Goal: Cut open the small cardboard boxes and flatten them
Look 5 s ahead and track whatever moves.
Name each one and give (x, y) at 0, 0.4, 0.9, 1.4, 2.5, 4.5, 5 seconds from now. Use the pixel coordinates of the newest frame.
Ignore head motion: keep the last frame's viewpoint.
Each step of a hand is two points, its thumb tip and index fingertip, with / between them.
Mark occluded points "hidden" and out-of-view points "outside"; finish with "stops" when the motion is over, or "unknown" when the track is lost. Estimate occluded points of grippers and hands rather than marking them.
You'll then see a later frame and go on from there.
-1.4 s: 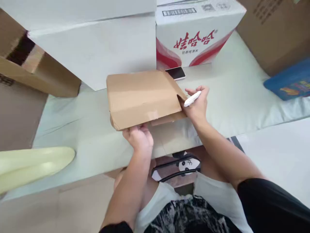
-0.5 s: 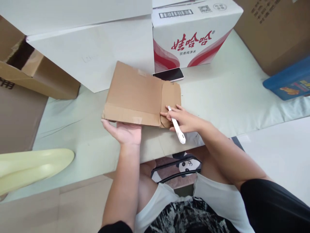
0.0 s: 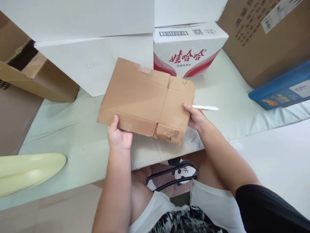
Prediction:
white utility knife: (204, 108) outside (268, 66) (177, 92) (78, 102) (184, 163) (206, 140)
small brown cardboard box: (147, 100) (261, 70) (249, 47) (218, 68) stops
small brown cardboard box: (39, 74) (39, 74) (39, 74) (39, 74) (60, 94) (154, 150) (153, 141)
left hand: (116, 113)/(116, 111) (120, 113)/(124, 113) (124, 112)/(131, 113) (104, 118)/(113, 121) (57, 147)/(63, 150) (116, 120)/(115, 105) unknown
right hand: (182, 103)/(181, 103) (272, 108)/(280, 123) (245, 68)/(240, 76) (155, 83)/(160, 84) (64, 97)/(66, 95) (160, 160)/(167, 159) (182, 147)/(193, 132)

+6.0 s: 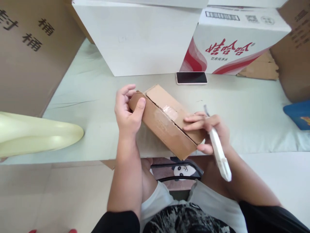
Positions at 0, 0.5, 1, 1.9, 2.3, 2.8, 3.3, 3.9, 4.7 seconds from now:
white utility knife: (217, 148) (224, 122) (227, 124) (216, 121) (270, 129) (239, 133) (226, 142) (235, 140) (283, 132)
small brown cardboard box: (167, 123) (167, 111) (175, 95) (186, 123) (191, 123) (189, 123) (189, 124) (188, 124) (179, 121)
left hand: (146, 99)/(138, 89) (132, 100)/(139, 93) unknown
right hand: (192, 149)/(205, 134) (205, 113)/(205, 111) (207, 114)/(216, 108) (200, 112)/(209, 107) (253, 119)/(236, 105) (208, 115)/(203, 107) (195, 125)/(199, 121) (196, 119)/(195, 123) (265, 99)/(245, 105)

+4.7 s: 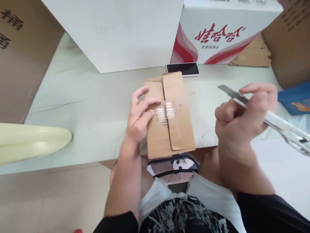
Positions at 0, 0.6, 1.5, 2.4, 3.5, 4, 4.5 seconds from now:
white utility knife: (271, 120) (207, 105) (204, 108) (221, 108) (233, 108) (224, 111) (217, 111)
small brown cardboard box: (169, 116) (160, 99) (165, 98) (166, 92) (159, 103) (151, 106) (146, 116)
left hand: (152, 110)/(159, 104) (148, 104)/(143, 93) (132, 97)/(133, 92) (144, 103)/(119, 87) (137, 100)/(128, 90) unknown
right hand: (253, 86)/(234, 94) (192, 97)/(193, 100) (186, 103)/(200, 98) (209, 108)/(209, 91) (209, 97)/(219, 95) (199, 103)/(212, 98) (193, 109)/(204, 99)

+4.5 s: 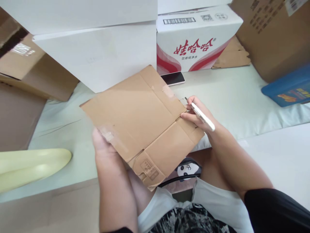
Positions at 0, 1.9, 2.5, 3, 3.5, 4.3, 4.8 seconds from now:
white utility knife: (201, 115) (238, 76) (113, 98) outside (65, 102) (209, 143) hidden
small brown cardboard box: (143, 126) (234, 52) stops
small brown cardboard box: (36, 70) (36, 70) (36, 70) (38, 70) (50, 84) (154, 124) (155, 119)
right hand: (179, 116)/(189, 106) (221, 74)/(224, 73) (102, 99)/(98, 94) outside (53, 95)/(51, 93) (189, 132)/(201, 128) unknown

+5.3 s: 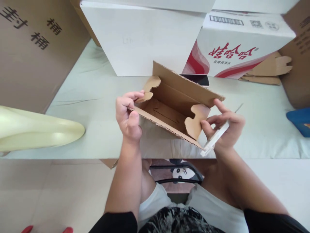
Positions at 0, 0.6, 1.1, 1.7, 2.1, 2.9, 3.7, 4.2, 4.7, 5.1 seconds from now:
white utility knife: hidden (228, 139) (224, 145) (220, 127) (246, 135) (281, 126) (245, 131) (250, 135) (256, 135) (271, 128)
small brown cardboard box: (174, 107) (173, 110) (171, 122) (158, 109) (191, 110) (189, 122) (191, 124) (191, 124) (190, 124) (184, 118)
left hand: (136, 112)/(133, 110) (150, 107)/(130, 89) (156, 105)/(145, 91) (128, 94)/(135, 91) unknown

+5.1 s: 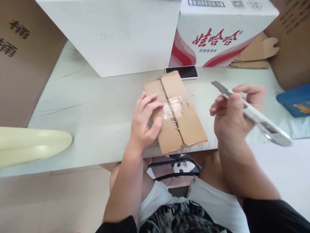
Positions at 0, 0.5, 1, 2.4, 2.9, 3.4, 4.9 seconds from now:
white utility knife: (254, 115) (206, 108) (206, 107) (230, 110) (220, 111) (227, 106) (298, 69)
small brown cardboard box: (174, 113) (157, 96) (153, 92) (152, 116) (141, 103) (132, 79) (280, 28)
left hand: (159, 118)/(162, 107) (141, 106)/(138, 97) (137, 122)/(138, 91) unknown
right hand: (231, 91)/(230, 96) (186, 101)/(191, 105) (191, 102)/(202, 99) (209, 101)/(215, 98) (192, 109)/(205, 100) (212, 97)/(204, 97) (261, 61)/(261, 70)

